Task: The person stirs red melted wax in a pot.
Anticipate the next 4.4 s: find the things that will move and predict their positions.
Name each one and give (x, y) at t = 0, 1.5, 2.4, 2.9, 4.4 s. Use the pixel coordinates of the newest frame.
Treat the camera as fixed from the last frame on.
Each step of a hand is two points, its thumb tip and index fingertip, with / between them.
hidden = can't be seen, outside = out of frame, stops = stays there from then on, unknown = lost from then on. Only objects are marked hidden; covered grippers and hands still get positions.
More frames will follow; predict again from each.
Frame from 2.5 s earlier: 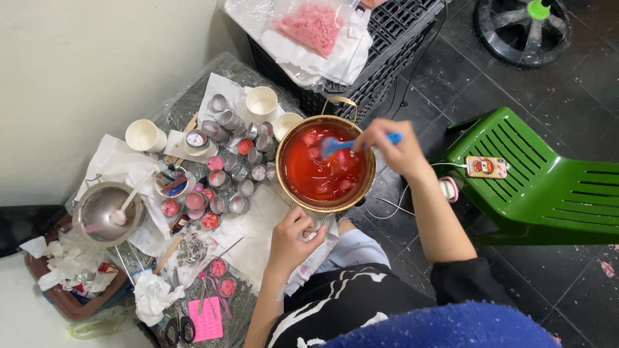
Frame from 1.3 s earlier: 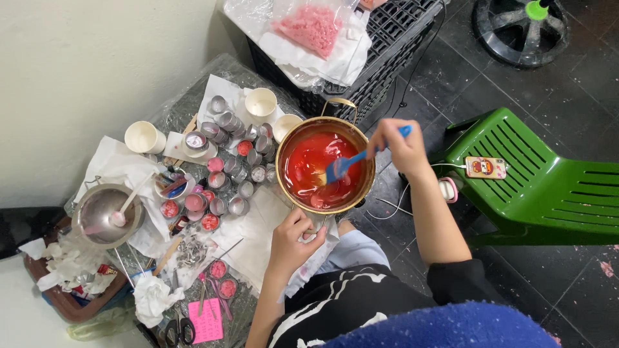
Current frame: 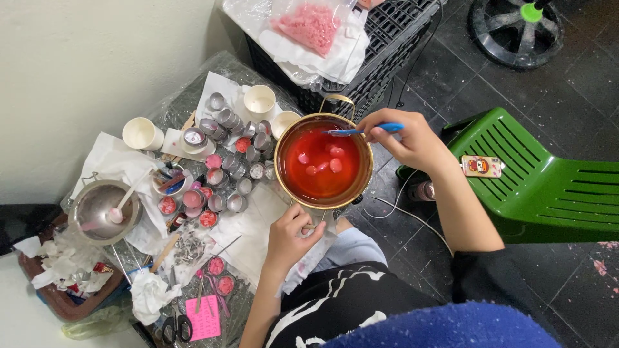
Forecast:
blue spatula: (363, 130) (349, 190) (364, 166) (363, 156) (360, 166)
right hand: (371, 129)/(364, 128) (355, 170)/(355, 186) (389, 148)/(380, 169) (380, 141)/(366, 160) (371, 145)/(377, 166)

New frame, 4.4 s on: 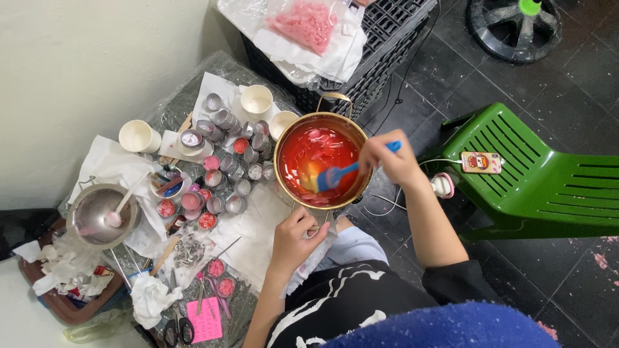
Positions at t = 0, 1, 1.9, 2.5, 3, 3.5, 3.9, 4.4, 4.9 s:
blue spatula: (358, 165) (365, 154) (361, 150) (358, 156) (353, 145) (364, 153) (365, 136) (356, 158) (360, 140)
right hand: (369, 144)/(375, 165) (378, 128)/(384, 156) (376, 122)/(380, 150) (370, 127)/(379, 155) (360, 131)/(364, 155) (373, 123)/(385, 151) (373, 118)/(377, 145) (366, 129)/(374, 158) (370, 129)/(371, 151)

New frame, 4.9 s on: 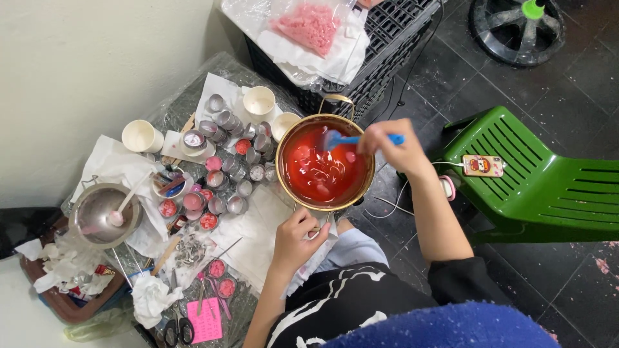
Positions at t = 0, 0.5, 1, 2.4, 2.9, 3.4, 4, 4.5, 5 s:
blue spatula: (362, 140) (367, 155) (353, 149) (355, 160) (355, 143) (361, 157) (349, 154) (365, 148) (346, 149)
right hand: (373, 130)/(373, 151) (380, 125)/(387, 155) (361, 134)/(366, 158) (363, 128)/(377, 156) (364, 126)/(365, 149) (369, 125)/(382, 154) (353, 135)/(367, 161) (376, 117)/(383, 150) (354, 135)/(368, 158)

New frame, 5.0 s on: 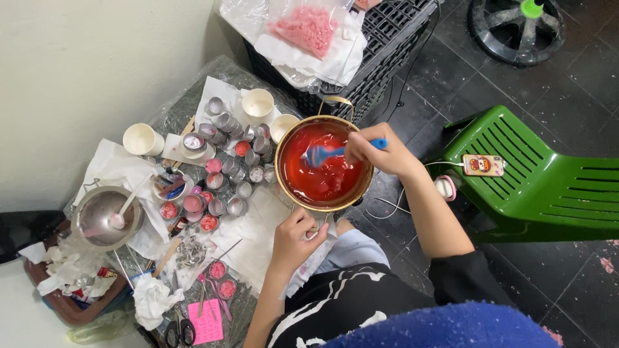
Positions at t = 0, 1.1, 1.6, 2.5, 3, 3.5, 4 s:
blue spatula: (345, 150) (336, 164) (390, 166) (362, 146) (362, 142) (343, 116) (306, 125)
right hand: (353, 135)/(367, 158) (347, 175)/(346, 170) (404, 146)/(401, 169) (372, 134)/(367, 149) (366, 143)/(370, 136) (351, 115)/(354, 103) (312, 123)/(309, 113)

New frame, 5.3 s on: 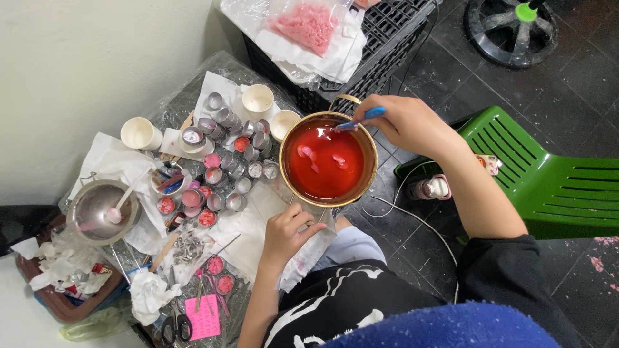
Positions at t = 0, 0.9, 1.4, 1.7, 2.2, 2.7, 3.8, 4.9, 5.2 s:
blue spatula: (359, 120) (367, 129) (370, 146) (361, 161) (350, 168) (378, 134) (380, 153) (360, 119) (333, 118)
right hand: (365, 121)/(360, 113) (371, 133)/(367, 123) (364, 139)/(368, 128) (359, 147)/(365, 144) (358, 156)/(363, 152) (379, 133)/(388, 125) (381, 160)/(393, 154) (362, 117)/(368, 108) (334, 121)/(337, 110)

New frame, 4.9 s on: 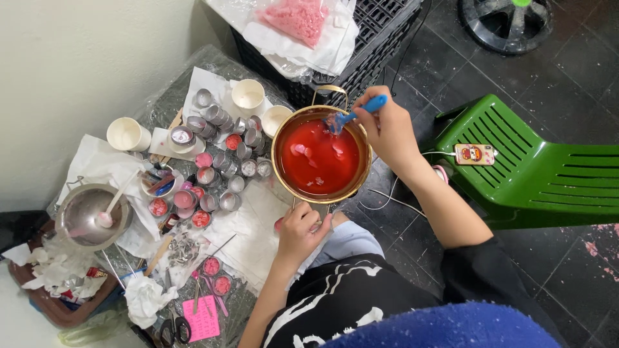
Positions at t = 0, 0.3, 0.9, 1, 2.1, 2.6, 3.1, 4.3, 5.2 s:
blue spatula: (356, 113) (328, 112) (313, 108) (294, 126) (376, 144) (364, 121) (384, 135) (367, 125) (351, 111)
right hand: (358, 110)/(364, 101) (329, 115)/(332, 104) (316, 109)/(313, 97) (298, 129)/(291, 119) (388, 140)/(389, 140) (364, 121)/(367, 116) (382, 122)/(395, 117) (366, 112)/(376, 108) (348, 103)/(357, 96)

